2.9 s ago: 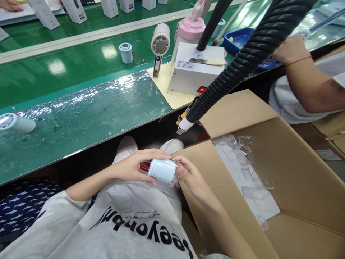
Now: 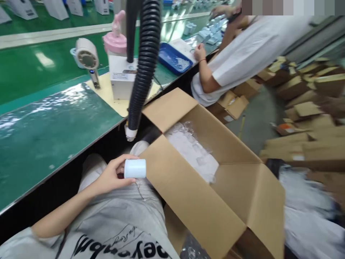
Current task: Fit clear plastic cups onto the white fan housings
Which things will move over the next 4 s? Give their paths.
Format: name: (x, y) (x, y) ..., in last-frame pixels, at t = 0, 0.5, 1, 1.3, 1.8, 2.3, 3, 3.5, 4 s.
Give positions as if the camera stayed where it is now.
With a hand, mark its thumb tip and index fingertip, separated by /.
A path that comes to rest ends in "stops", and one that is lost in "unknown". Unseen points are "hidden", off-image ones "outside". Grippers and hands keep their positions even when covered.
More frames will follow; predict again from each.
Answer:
white cylindrical fan housing: (135, 169) (124, 179) (122, 181) (121, 183) (118, 181) (122, 181) (124, 188) stops
clear plastic cup: hidden (210, 167) (204, 148) (139, 173) (132, 181) (135, 178) (137, 185) stops
left hand: (137, 180)/(137, 160) (122, 161)/(127, 171) unknown

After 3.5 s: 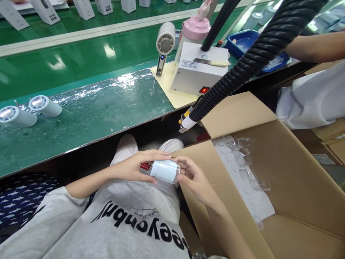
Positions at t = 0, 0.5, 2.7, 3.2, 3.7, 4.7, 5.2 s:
white cylindrical fan housing: (164, 170) (164, 172) hidden (72, 60) stops
white cylindrical fan housing: (46, 106) (46, 106) (46, 106) (25, 112) (114, 137) (149, 156) (149, 158)
clear plastic cup: (176, 173) (174, 175) hidden (75, 63) stops
clear plastic cup: hidden hidden hidden hidden (187, 157) (165, 158) (162, 162)
right hand: (174, 175)/(172, 162) (178, 162)/(170, 168) unknown

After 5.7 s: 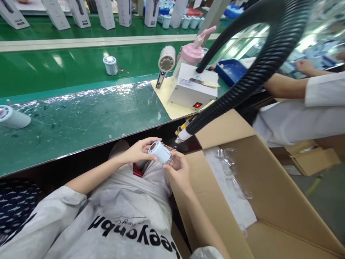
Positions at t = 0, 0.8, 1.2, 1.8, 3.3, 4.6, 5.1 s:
white cylindrical fan housing: (160, 153) (157, 167) (157, 171) (156, 173) (156, 172) (106, 63) (106, 63)
clear plastic cup: (170, 160) (168, 171) (169, 175) (166, 175) (159, 172) (107, 66) (107, 66)
left hand: (158, 162)/(162, 141) (152, 182)/(165, 157) (152, 188)/(166, 161) (149, 189)/(163, 163) (148, 188)/(161, 160) (90, 89)/(84, 74) (30, 115)/(9, 123)
right hand: (162, 164)/(168, 153) (160, 179)/(163, 166) (162, 184)/(163, 165) (168, 171)/(162, 166) (161, 186)/(160, 161) unknown

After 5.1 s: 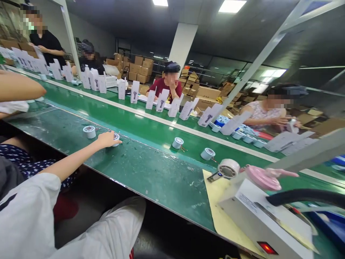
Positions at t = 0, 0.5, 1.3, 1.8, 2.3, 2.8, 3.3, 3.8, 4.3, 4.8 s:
white cylindrical fan housing: (114, 139) (154, 186) outside outside outside outside outside outside outside outside
left hand: (123, 140)/(114, 137) (161, 179)/(158, 184) outside outside/(185, 258) outside outside outside outside outside outside

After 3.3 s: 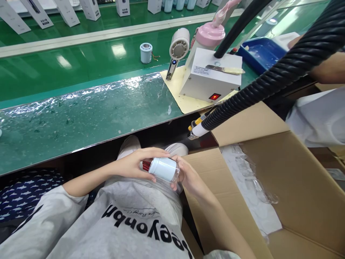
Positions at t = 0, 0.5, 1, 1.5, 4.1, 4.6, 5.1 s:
white cylindrical fan housing: (163, 169) (163, 171) (164, 174) (163, 169) (116, 57) stops
white cylindrical fan housing: hidden hidden hidden hidden hidden (24, 115) (118, 138)
clear plastic cup: (174, 173) (173, 175) (173, 179) (172, 172) (118, 60) stops
left hand: (157, 186)/(173, 158) (155, 186)/(172, 158) (155, 186)/(173, 164) (159, 184)/(170, 159) (77, 120)/(72, 113) (36, 118)/(24, 126) (116, 120)/(125, 128)
right hand: (176, 159)/(169, 164) (175, 158)/(168, 168) (175, 162)/(169, 172) (176, 157)/(156, 174) unknown

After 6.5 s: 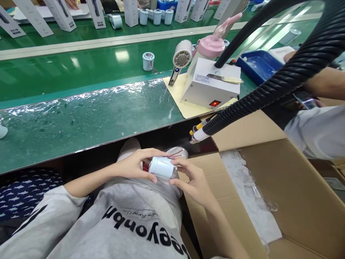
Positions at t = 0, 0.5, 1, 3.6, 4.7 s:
white cylindrical fan housing: (161, 167) (163, 170) (162, 172) (107, 32) (107, 32)
clear plastic cup: (174, 173) (176, 172) (174, 176) (109, 38) (109, 38)
left hand: (160, 185)/(171, 156) (157, 187)/(173, 158) (155, 188)/(172, 161) (108, 88)/(102, 72) (84, 105)/(95, 111)
right hand: (168, 180)/(169, 163) (172, 178)/(170, 162) (174, 166)/(169, 165) unknown

